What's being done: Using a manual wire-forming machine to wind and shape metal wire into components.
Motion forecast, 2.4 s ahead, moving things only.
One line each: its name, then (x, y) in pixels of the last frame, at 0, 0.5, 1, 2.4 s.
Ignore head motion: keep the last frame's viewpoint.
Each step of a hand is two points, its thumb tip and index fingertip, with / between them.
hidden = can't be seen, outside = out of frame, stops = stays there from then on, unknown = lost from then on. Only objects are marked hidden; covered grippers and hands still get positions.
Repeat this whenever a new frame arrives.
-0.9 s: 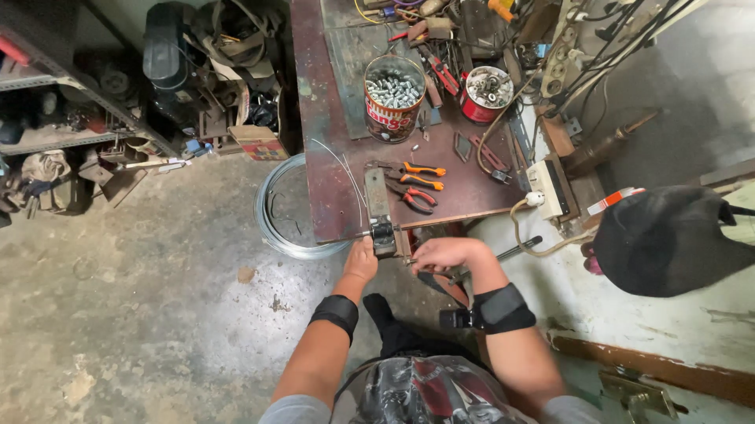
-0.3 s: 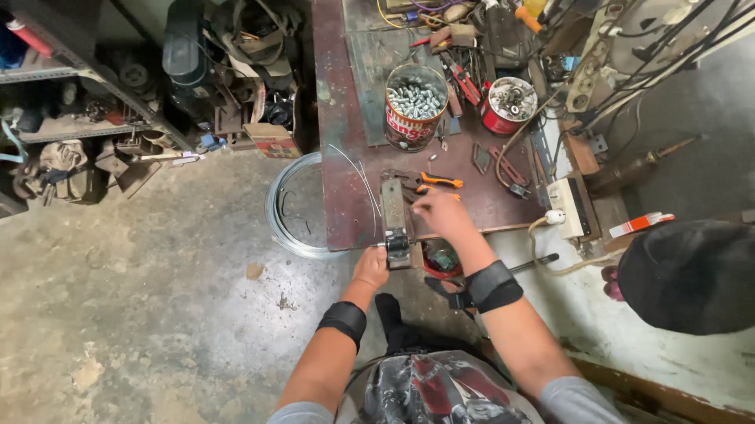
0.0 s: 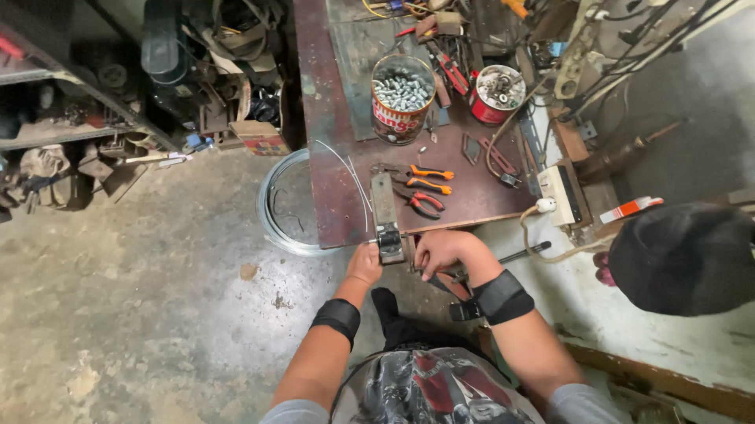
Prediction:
metal crank handle of the wire-forming machine: (413, 257) (404, 215) (410, 234) (410, 230)
right hand: (427, 278)/(420, 267) (412, 208)/(406, 199) (423, 238)/(416, 229) (419, 230)/(415, 223)

